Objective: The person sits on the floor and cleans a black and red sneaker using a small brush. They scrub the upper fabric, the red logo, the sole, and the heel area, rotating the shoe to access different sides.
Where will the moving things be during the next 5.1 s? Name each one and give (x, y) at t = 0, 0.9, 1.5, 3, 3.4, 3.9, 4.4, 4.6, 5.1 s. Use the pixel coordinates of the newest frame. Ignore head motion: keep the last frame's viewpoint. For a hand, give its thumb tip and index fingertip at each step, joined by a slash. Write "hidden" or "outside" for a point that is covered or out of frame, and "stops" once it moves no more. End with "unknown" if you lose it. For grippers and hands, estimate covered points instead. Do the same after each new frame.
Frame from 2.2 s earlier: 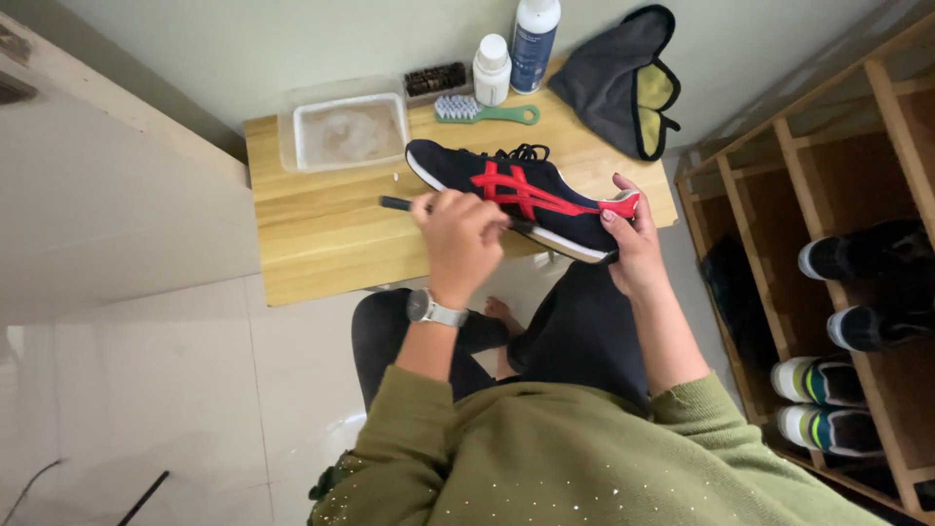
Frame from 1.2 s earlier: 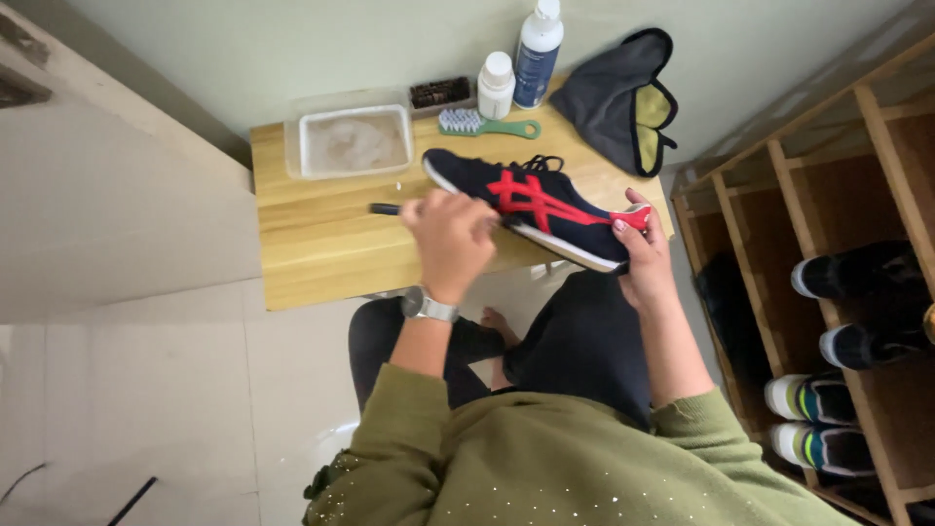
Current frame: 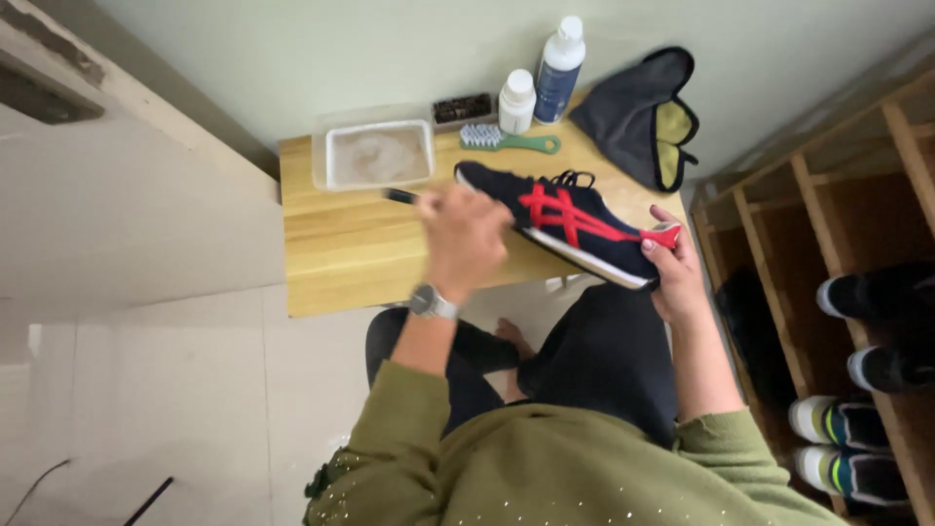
black and red sneaker: (565, 221) (568, 217) (561, 229) (563, 244) (557, 243) (558, 243) (560, 228) stops
small black brush: (453, 209) (423, 223) (393, 226) (493, 238) (474, 231) (500, 230) (497, 239) (499, 243) (470, 237)
left hand: (491, 231)/(503, 221) (457, 221)/(468, 217) (422, 209)/(423, 207) (535, 238)/(539, 236) (512, 221)/(516, 219) (536, 235)/(541, 234) (533, 256)/(541, 255) (521, 248)/(535, 252) (499, 247)/(508, 239)
right hand: (648, 242)/(660, 209) (628, 263)/(658, 219) (633, 270)/(657, 219) (608, 195)/(587, 169) (582, 217)/(593, 159) (585, 242)/(588, 159) (589, 223)/(598, 154) (591, 207)/(602, 156) (597, 203)/(601, 160)

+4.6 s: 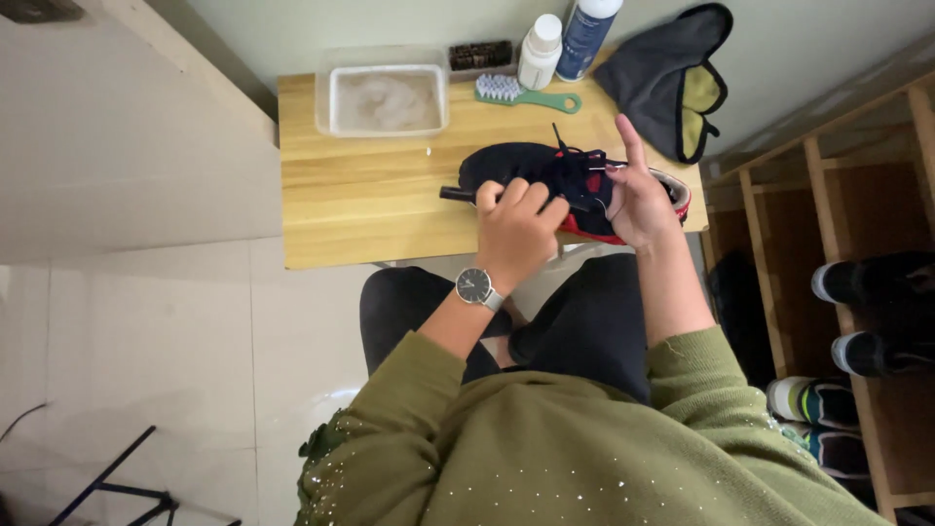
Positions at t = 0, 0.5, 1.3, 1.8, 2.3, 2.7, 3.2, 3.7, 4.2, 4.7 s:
black and red sneaker: (576, 190) (575, 188) (570, 199) (570, 200) (571, 196) (577, 196) (577, 196) (581, 195) (577, 189) (542, 245)
small black brush: (517, 202) (484, 194) (468, 191) (460, 181) (419, 187) (428, 208) (661, 258) (818, 270) (773, 285) (681, 267)
left hand: (539, 208)/(554, 213) (513, 207)/(525, 198) (504, 198)/(511, 196) (498, 185)/(504, 183) (462, 174)/(465, 167) (429, 212)/(430, 198) (656, 291)/(662, 241) (696, 239)/(730, 168) (605, 218)/(549, 120) (499, 254)/(491, 193)
right hand: (609, 172)/(626, 118) (616, 168)/(624, 123) (595, 172)/(601, 125) (585, 169)/(595, 119) (594, 161)/(607, 124) (697, 200)/(742, 145) (623, 298)/(618, 297) (815, 274)/(783, 257) (797, 295)/(745, 280) (673, 268)/(657, 273)

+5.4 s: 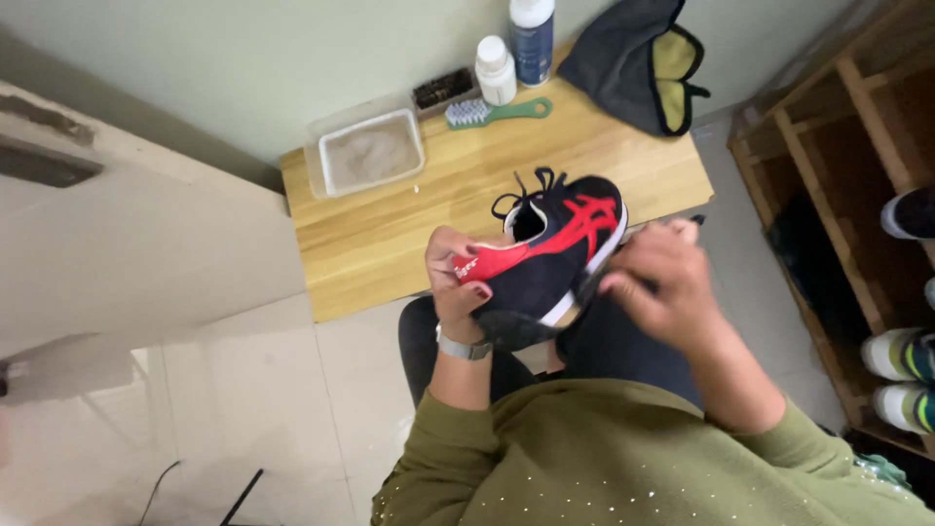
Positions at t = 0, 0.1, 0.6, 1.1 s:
black and red sneaker: (544, 257) (544, 262) (539, 255) (537, 197)
small black brush: (640, 254) (638, 248) (662, 220) (677, 211)
left hand: (487, 287)/(468, 255) (480, 289)/(465, 252) (479, 280)/(450, 246) (479, 270)/(494, 217)
right hand: (597, 284)/(608, 279) (598, 278)/(609, 271) (617, 231)/(627, 238) (656, 196)/(662, 214)

